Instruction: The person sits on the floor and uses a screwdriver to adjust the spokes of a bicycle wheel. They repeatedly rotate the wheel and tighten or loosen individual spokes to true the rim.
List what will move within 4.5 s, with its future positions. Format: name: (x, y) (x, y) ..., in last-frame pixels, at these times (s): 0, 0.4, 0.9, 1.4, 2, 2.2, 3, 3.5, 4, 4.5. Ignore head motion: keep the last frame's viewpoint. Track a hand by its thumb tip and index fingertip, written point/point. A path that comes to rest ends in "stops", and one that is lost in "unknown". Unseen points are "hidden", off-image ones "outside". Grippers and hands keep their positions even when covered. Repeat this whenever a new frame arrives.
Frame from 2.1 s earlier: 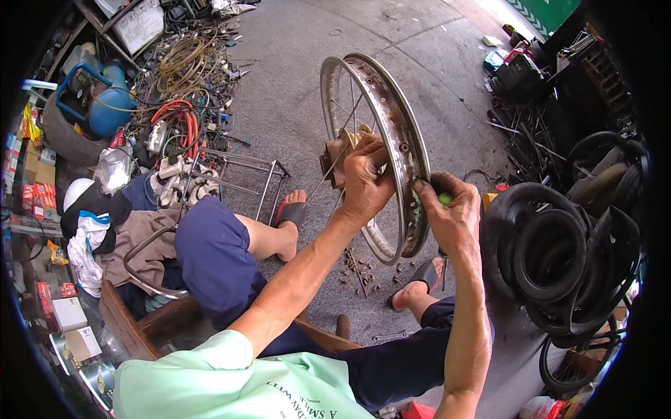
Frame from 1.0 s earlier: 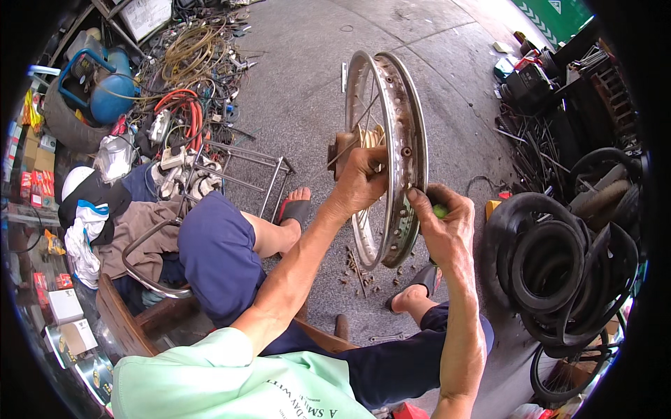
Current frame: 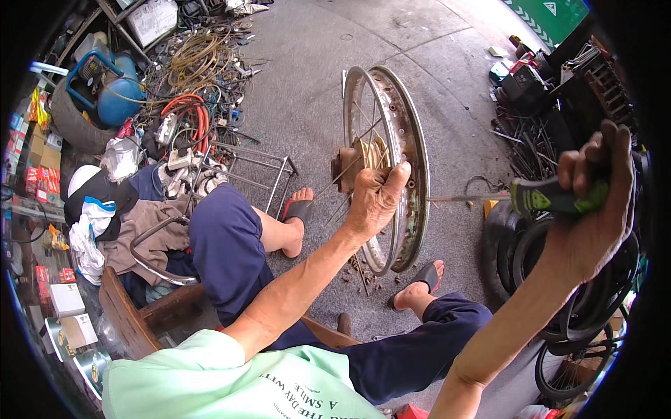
spoked metal wheel rim with hub: (384, 168) (384, 167) (382, 165) (382, 167) (383, 171) (387, 178) stops
green and black screwdriver: (524, 197) (492, 174) (494, 169) (482, 146) (491, 191) (486, 261) (486, 304) (479, 307) (476, 308) (476, 302)
left hand: (408, 164)/(395, 198) (407, 163)/(395, 197) (406, 162)/(394, 196) (408, 165)/(398, 193) (410, 171)/(404, 186) (424, 213)/(419, 218) (436, 241)/(429, 249) (435, 240)/(426, 250) (436, 236)/(433, 239) (434, 232)/(429, 244)
right hand: (615, 158)/(600, 123) (590, 119)/(567, 87) (593, 119)/(573, 84) (487, 88)/(523, 93) (512, 227)/(518, 177) (502, 292)/(514, 252) (493, 337)/(517, 327) (490, 343)/(508, 325) (485, 336)/(501, 314) (483, 325)/(490, 298)

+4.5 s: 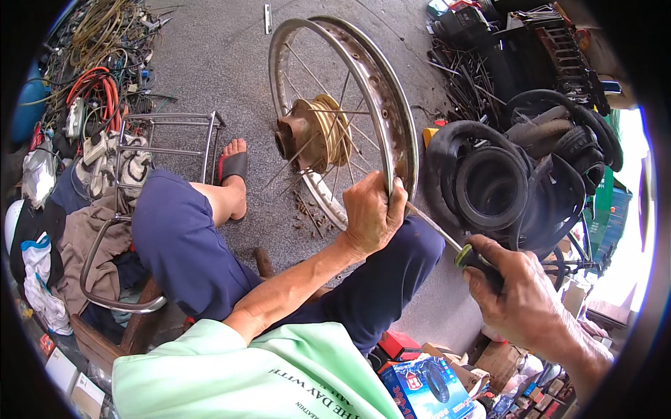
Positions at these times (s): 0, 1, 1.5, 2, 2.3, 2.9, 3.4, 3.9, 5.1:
spoked metal wheel rim with hub: (343, 126) (343, 129) (343, 127) (346, 131) (346, 132) (346, 134) (349, 139) (348, 140) (348, 130)
green and black screwdriver: (463, 255) (473, 245) (475, 244) (470, 257) (472, 248) (467, 250) (462, 263) (469, 256) (483, 265)
left hand: (404, 181)/(397, 192) (409, 189)/(398, 195) (407, 185)/(398, 190) (409, 183)/(400, 186) (398, 179)/(391, 182) (396, 176)/(390, 178) (397, 175)/(391, 176) (394, 166)/(388, 166) (386, 164)/(379, 150)
right hand: (476, 277)/(473, 248) (494, 276)/(495, 248) (501, 244)/(502, 254) (487, 277)/(501, 246) (490, 280)/(504, 262) (491, 293)/(498, 264) (479, 305)/(482, 293) (482, 304)/(500, 279) (465, 282)/(507, 272)

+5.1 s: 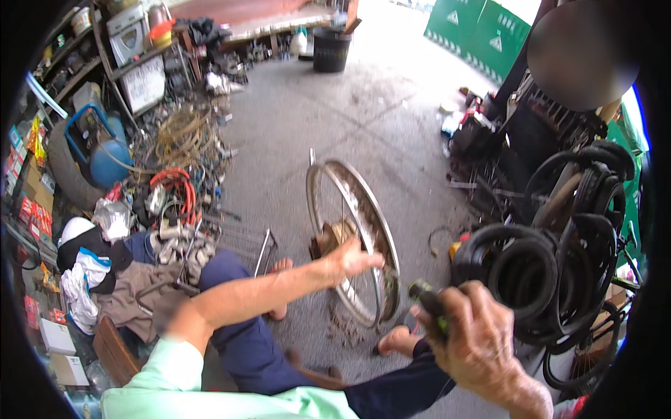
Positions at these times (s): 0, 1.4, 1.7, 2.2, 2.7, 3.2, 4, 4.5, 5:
spoked metal wheel rim with hub: (352, 241) (346, 243) (350, 243) (349, 243) (349, 242) (350, 243) (339, 230) (345, 217) (352, 226)
green and black screwdriver: (425, 296) (416, 306) (425, 305) (421, 308) (420, 306) (451, 320) (377, 287) (375, 272) (356, 278)
left hand: (381, 262)/(379, 255) (391, 250)/(380, 273) (398, 254)/(396, 267) (391, 250)/(393, 257) (394, 257)/(388, 272) (393, 253)/(389, 258) (360, 265)/(364, 258) (369, 242)/(370, 230) (344, 228)/(347, 224)
right hand: (422, 320)/(441, 293) (431, 342)/(445, 303) (457, 337)/(454, 306) (454, 345)/(435, 329) (452, 346)/(430, 329) (475, 310)/(493, 283) (359, 286)/(390, 259) (357, 268)/(388, 243) (346, 259)/(371, 242)

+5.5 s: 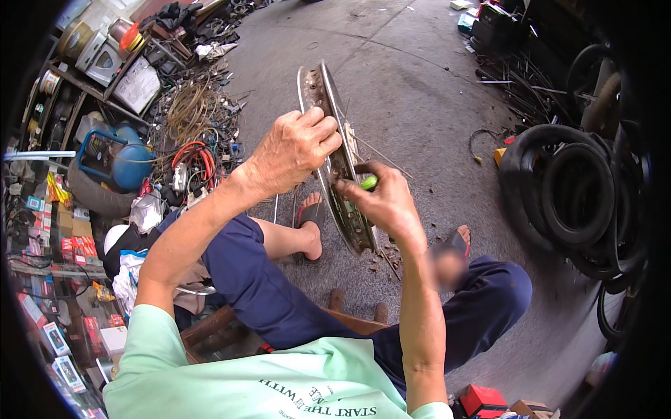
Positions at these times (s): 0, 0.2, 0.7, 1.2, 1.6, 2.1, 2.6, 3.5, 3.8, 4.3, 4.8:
green and black screwdriver: (370, 189) (370, 208) (349, 209) (354, 215) (354, 226) (352, 228) (355, 213) (354, 223) (355, 231) stops
left hand: (321, 150)/(328, 142) (319, 147)/(322, 137) (315, 149)/(321, 137) (317, 161)/(321, 149) (317, 176)/(319, 163) (318, 183)/(321, 168) (316, 155)/(324, 141) (317, 175)/(327, 159) (319, 187)/(321, 178) (318, 203)/(327, 188) (312, 219)/(320, 195)
right hand: (339, 184)/(359, 169) (340, 187)/(344, 140) (328, 191)/(332, 144) (334, 200)/(335, 154) (334, 213)/(338, 159) (334, 217)/(341, 170) (331, 197)/(340, 153) (334, 216)/(344, 166) (335, 226)/(345, 173) (329, 231)/(341, 185) (330, 233)/(340, 186)

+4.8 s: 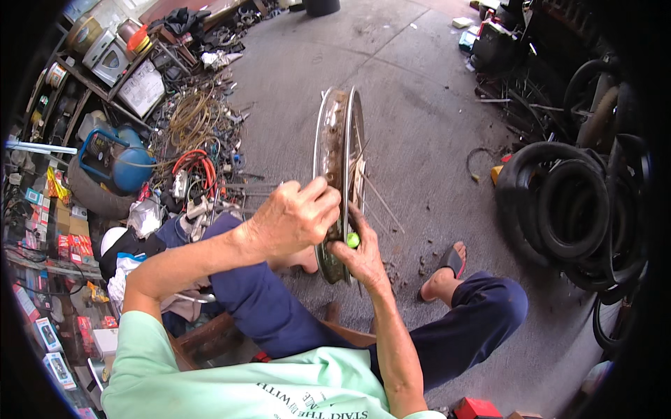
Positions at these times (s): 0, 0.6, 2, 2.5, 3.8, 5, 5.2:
spoked metal wheel rim with hub: (340, 183) (340, 173) (340, 182) (341, 182) (334, 198) (354, 185) (347, 196)
green and black screwdriver: (354, 249) (354, 239) (358, 238) (360, 243) (358, 293) (437, 279) (423, 293)
left hand: (314, 232)/(324, 209) (324, 211)/(328, 199) (347, 314)/(343, 309) (317, 286)/(309, 283) (336, 128)/(345, 147) (333, 133)/(346, 140) (341, 208)/(348, 207)
right hand: (331, 246)/(342, 201) (331, 237)/(343, 195) (335, 239)/(347, 199) (332, 244)/(349, 204) (339, 286)/(347, 276) (423, 238)/(425, 242) (400, 258)/(426, 237)

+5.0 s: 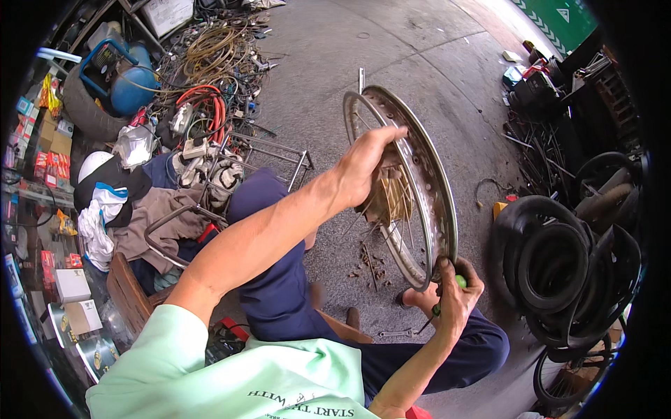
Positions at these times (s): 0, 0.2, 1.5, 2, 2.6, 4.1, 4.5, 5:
spoked metal wheel rim with hub: (401, 189) (393, 199) (388, 174) (386, 184) (403, 188) (406, 218) (398, 216) (393, 190)
green and black screwdriver: (445, 300) (436, 312) (442, 271) (431, 286) (395, 305) (431, 311) (423, 317) (414, 314)
left hand: (404, 132)/(411, 142) (385, 209)/(392, 210) (358, 127)/(369, 132) (354, 95)/(368, 105) (424, 157)/(431, 165) (430, 176)/(432, 193) (432, 133)/(431, 137) (430, 127)/(432, 134)
right hand: (444, 259)/(442, 262) (426, 274)/(451, 261) (426, 244)/(455, 228) (418, 266)/(444, 256) (381, 283)/(404, 279) (402, 290)/(445, 266) (400, 297)/(431, 285) (394, 292)/(413, 288)

